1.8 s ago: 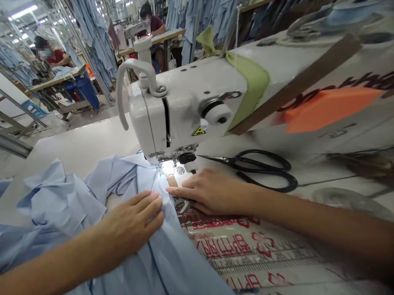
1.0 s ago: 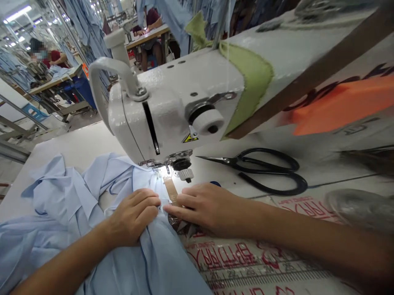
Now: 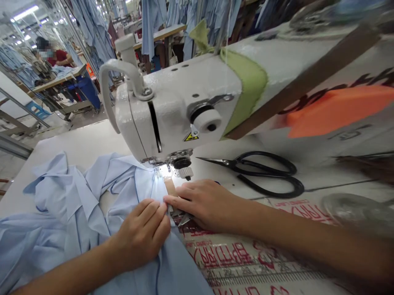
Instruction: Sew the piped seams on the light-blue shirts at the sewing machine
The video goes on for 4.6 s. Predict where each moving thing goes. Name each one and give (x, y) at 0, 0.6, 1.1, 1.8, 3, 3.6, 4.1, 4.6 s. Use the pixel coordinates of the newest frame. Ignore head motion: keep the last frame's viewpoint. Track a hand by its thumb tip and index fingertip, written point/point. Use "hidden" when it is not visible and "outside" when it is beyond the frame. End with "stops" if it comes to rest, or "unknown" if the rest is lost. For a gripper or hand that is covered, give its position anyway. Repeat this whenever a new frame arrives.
light-blue shirt with piping: (111, 213) (120, 234) (113, 216) (116, 230) (130, 262) (104, 234) (105, 249) (95, 230)
small blue-handled scissors: (191, 211) (194, 203) (194, 207) (223, 200) outside outside hidden hidden
left hand: (162, 221)/(169, 219) (150, 199)/(158, 197) (162, 203)/(166, 202) outside (96, 175)/(95, 175) outside outside (147, 278)/(158, 271)
right hand: (177, 204)/(166, 199) (178, 200)/(166, 193) (180, 204)/(167, 199) (202, 193)/(190, 188) outside outside outside (156, 219)/(130, 216)

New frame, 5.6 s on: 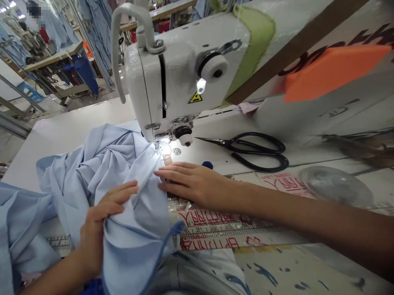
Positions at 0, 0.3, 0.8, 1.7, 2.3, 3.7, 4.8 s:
light-blue shirt with piping: (114, 184) (112, 187) (107, 182) (109, 190) (110, 192) (106, 189) (113, 198)
small blue-handled scissors: (198, 179) (207, 174) (205, 177) (201, 182) (214, 183) (195, 176) (198, 173)
left hand: (132, 219)/(135, 217) (157, 230)/(163, 222) (156, 235)/(165, 225) (141, 224)/(150, 221) (157, 235)/(159, 233) (151, 245)/(154, 243) (168, 293)/(168, 287)
right hand: (174, 192)/(162, 188) (185, 183)/(174, 180) (133, 216)/(106, 230) (174, 194)/(160, 192) (188, 190)/(172, 190) (173, 183)/(161, 180) (177, 177)/(165, 176)

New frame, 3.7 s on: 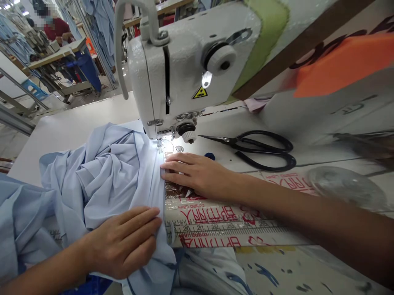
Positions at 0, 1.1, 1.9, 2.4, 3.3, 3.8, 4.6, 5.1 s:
light-blue shirt with piping: (108, 184) (115, 193) (116, 192) (112, 188) (110, 188) (114, 187) (113, 172) (115, 179)
small blue-handled scissors: (198, 174) (201, 171) (203, 171) (200, 169) (201, 171) (203, 171) (195, 159) (196, 195)
left hand: (152, 241)/(155, 239) (168, 288)/(168, 282) (166, 268)/(177, 252) (161, 225)/(162, 228) (165, 242)/(169, 235) (172, 246)/(174, 242) (157, 184)/(163, 185) (155, 170)/(158, 168)
right hand: (175, 180)/(163, 177) (179, 174)/(167, 173) (181, 172)/(167, 174) (180, 171)/(165, 174) (179, 173)/(165, 174) (180, 176)/(167, 175) (177, 159)/(166, 160) unknown

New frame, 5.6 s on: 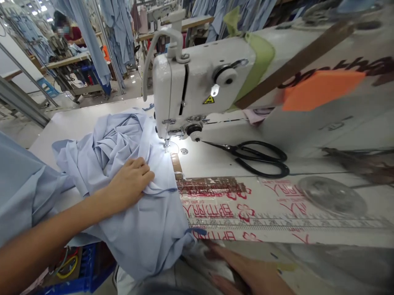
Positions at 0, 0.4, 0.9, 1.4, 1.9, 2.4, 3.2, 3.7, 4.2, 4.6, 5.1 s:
light-blue shirt with piping: (123, 176) (132, 183) (124, 171) (122, 169) (123, 165) (121, 164) (127, 163) (125, 155) (126, 158) (127, 162) (132, 145)
small blue-handled scissors: (197, 230) (195, 275) (195, 229) (196, 193) (196, 164) (189, 159) (198, 159) (200, 153) (202, 170) (204, 169) (216, 170)
left hand: (151, 188)/(150, 182) (137, 132)/(132, 141) (159, 188)/(163, 191) (159, 190)/(160, 190) (161, 190)/(166, 189) (160, 180)/(164, 181) (170, 184)/(170, 185) (167, 168)/(170, 167) (172, 170)/(175, 168) (175, 173)/(176, 171) (157, 186)/(158, 172)
right hand: (196, 258)/(193, 247) (182, 269)/(194, 288) unknown

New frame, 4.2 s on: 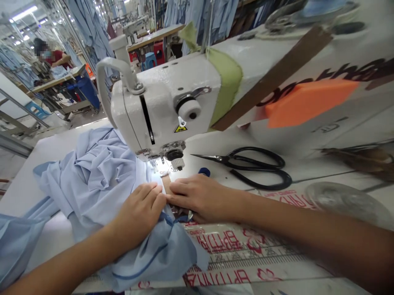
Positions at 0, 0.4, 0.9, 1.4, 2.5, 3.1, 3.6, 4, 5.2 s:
light-blue shirt with piping: (108, 193) (109, 197) (108, 182) (98, 182) (91, 185) (98, 187) (99, 185) (100, 190) (98, 186)
small blue-handled scissors: (195, 193) (196, 192) (208, 197) hidden (181, 202) (218, 259) (221, 253) (209, 250) (199, 199)
left hand: (160, 201)/(164, 196) (164, 204)/(166, 200) (141, 232)/(141, 212) (109, 210)/(103, 210) (130, 195)/(128, 202) (128, 213)/(127, 209) (162, 210)/(160, 208) (160, 232)/(167, 217) (150, 219)/(160, 210)
right hand: (181, 204)/(164, 198) (180, 203)/(171, 202) (195, 197)/(187, 197) (167, 185)/(165, 177) (152, 205)/(140, 196) (176, 269)/(166, 251) (185, 269)/(169, 251) (179, 231)/(178, 232) (171, 202)/(167, 201)

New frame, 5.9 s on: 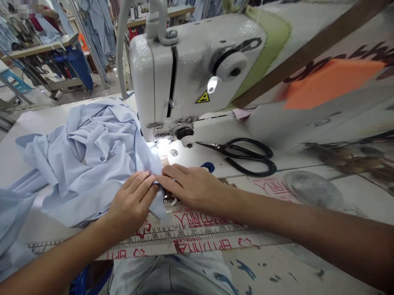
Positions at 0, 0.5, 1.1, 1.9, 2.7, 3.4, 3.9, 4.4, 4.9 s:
small blue-handled scissors: (193, 184) (185, 181) (190, 181) (169, 158) (164, 157) stops
left hand: (148, 195)/(161, 185) (152, 200)/(161, 193) (157, 192)/(163, 185) (153, 193)/(162, 179) (157, 187)/(162, 181) stops
right hand: (167, 182)/(160, 180) (164, 186)/(160, 185) (171, 190)/(165, 188) (157, 166)/(151, 153) (157, 166)/(162, 161) (155, 162)/(159, 160) (156, 161)/(160, 164) (155, 161)/(157, 160) (157, 161)/(161, 158)

